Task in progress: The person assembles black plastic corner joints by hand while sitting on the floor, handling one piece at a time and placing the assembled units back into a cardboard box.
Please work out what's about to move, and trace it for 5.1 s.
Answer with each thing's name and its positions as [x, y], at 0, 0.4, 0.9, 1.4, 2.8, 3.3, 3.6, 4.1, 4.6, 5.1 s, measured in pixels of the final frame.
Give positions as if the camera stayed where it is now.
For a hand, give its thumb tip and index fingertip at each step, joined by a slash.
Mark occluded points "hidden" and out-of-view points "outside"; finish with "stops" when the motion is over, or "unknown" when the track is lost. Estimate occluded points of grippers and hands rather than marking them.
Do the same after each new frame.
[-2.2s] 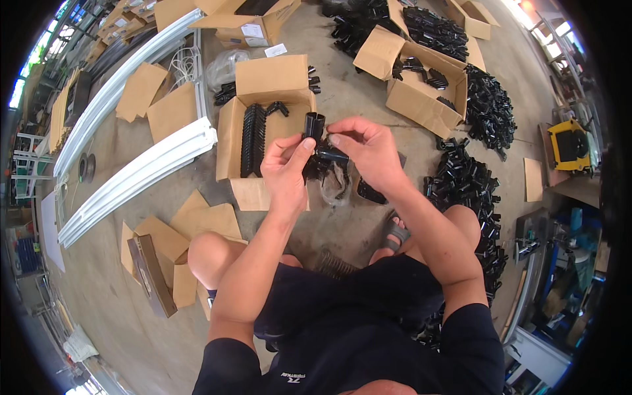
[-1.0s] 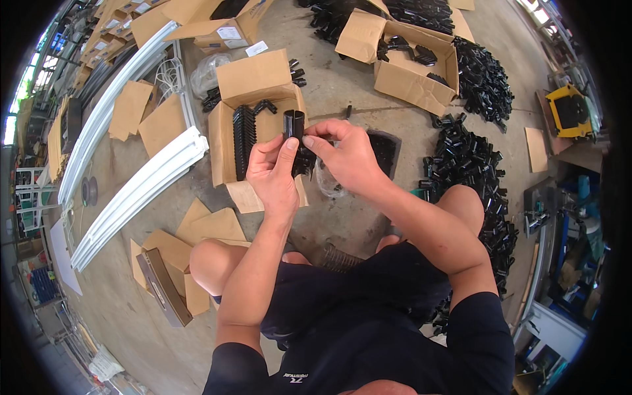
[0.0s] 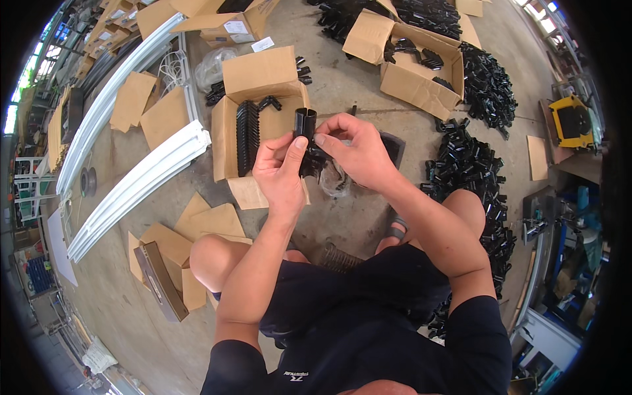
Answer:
black T-shaped pipe joint: [308, 140] [308, 138] [311, 138] [309, 136] [312, 137] [312, 136] [306, 140] [328, 125] [340, 153] [332, 147]
left hand: [300, 142]/[294, 137] [299, 142]/[294, 136] [301, 141]/[295, 135] [302, 141]/[295, 136] [305, 138]/[297, 132] [304, 137]/[297, 131] [296, 132]/[292, 127] [329, 170]/[320, 114] [326, 164]/[329, 133] [329, 167]/[329, 146]
right hand: [320, 139]/[320, 138] [323, 139]/[326, 137] [322, 140]/[326, 136] [323, 138]/[327, 135] [325, 133]/[327, 137] [323, 136]/[325, 137] [320, 142]/[318, 136] [347, 107]/[338, 119] [341, 127]/[335, 143] [336, 163]/[330, 143]

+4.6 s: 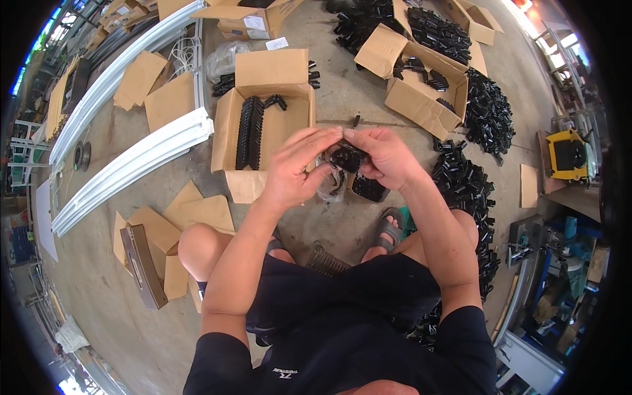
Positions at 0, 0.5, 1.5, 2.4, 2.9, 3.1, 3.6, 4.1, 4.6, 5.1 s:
black T-shaped pipe joint: [345, 156] [337, 150] [339, 157] [315, 155] [350, 165] [354, 166] [322, 155] [322, 166] [322, 163] [321, 157]
left hand: [330, 166]/[338, 135] [332, 169]/[334, 149] [335, 178]/[337, 163] [309, 143]/[319, 140] [350, 181]/[337, 168] [345, 180]/[336, 162] [325, 171]/[314, 153] [325, 176]/[317, 162] [321, 172]/[315, 158] [322, 170]/[315, 155]
right hand: [349, 132]/[340, 147] [340, 165]/[337, 146] [337, 168]/[336, 155] [365, 162]/[371, 162] [364, 177]/[367, 176] [363, 166]/[367, 165] [366, 127]/[366, 120] [331, 170]/[322, 161] [330, 171]/[319, 160] [335, 159]/[327, 136]

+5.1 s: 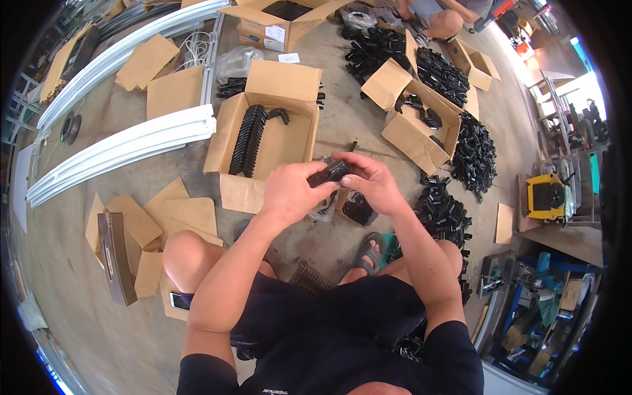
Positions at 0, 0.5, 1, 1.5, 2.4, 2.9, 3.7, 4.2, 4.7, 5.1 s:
black T-shaped pipe joint: [331, 174] [332, 166] [317, 157] [304, 153] [321, 161] [318, 156] [326, 161] [335, 157] [329, 155] [334, 162]
left hand: [331, 186]/[323, 171] [333, 176]/[326, 162] [309, 149]/[301, 143] [300, 149]/[290, 142] [318, 154]/[311, 148] [309, 147]/[302, 144] [324, 153]/[318, 149] [331, 155]/[326, 150] stops
right hand: [344, 178]/[339, 155] [341, 163]/[338, 151] [331, 189]/[332, 188] [320, 185]/[319, 184] [316, 182]/[318, 179] [329, 169]/[326, 165] [337, 154]/[335, 155] [344, 159]/[343, 161] stops

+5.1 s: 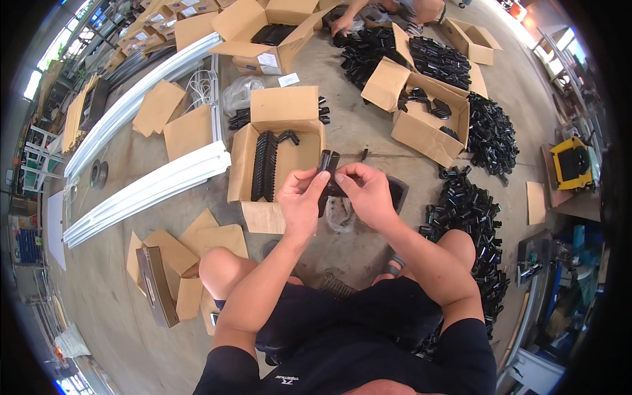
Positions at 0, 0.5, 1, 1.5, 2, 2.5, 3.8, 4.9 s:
left hand: [324, 175]/[319, 171] [323, 176]/[317, 173] [318, 177]/[313, 175] [312, 178]/[308, 174] [314, 177]/[309, 176] [311, 177]/[307, 173] [315, 176]/[311, 173] [323, 176]/[318, 172]

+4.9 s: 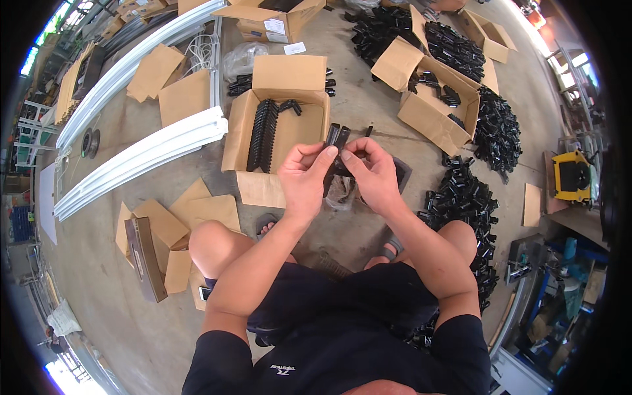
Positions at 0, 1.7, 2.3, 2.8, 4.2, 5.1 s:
black T-shaped pipe joint: [337, 154] [322, 154] [319, 151] [360, 128] hidden hidden
left hand: [331, 150]/[325, 146] [313, 138]/[307, 138] [307, 140]/[302, 138] [310, 131]/[314, 133] [328, 148]/[328, 151] [265, 249]/[257, 247]
right hand: [346, 152]/[346, 153] [340, 162]/[338, 147] [335, 162]/[332, 148] [374, 136]/[374, 120] [497, 271]/[495, 267] [347, 192]/[342, 183]

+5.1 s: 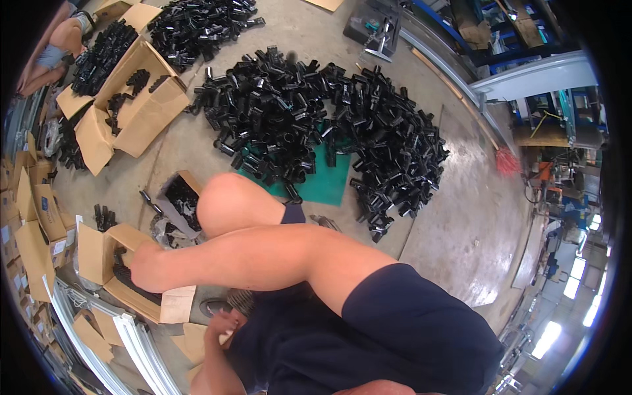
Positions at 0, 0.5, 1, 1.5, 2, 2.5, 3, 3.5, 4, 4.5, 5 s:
left hand: [231, 315]/[228, 320] [243, 324]/[237, 330] [247, 322]/[241, 328] [247, 322]/[240, 328] [247, 321]/[241, 328] [246, 321]/[240, 328] [244, 320]/[239, 328] [245, 319]/[239, 331] [247, 320]/[241, 333] [243, 319]/[239, 332] [228, 299]/[222, 306]
right hand: [161, 280]/[156, 277] [169, 276]/[168, 273] [175, 283]/[171, 270] [175, 282]/[170, 269] [174, 275]/[170, 269] [174, 277]/[171, 270] [175, 284]/[169, 270] [176, 283]/[170, 270] [176, 283]/[170, 267] [175, 284]/[168, 269] [168, 272]/[163, 258]

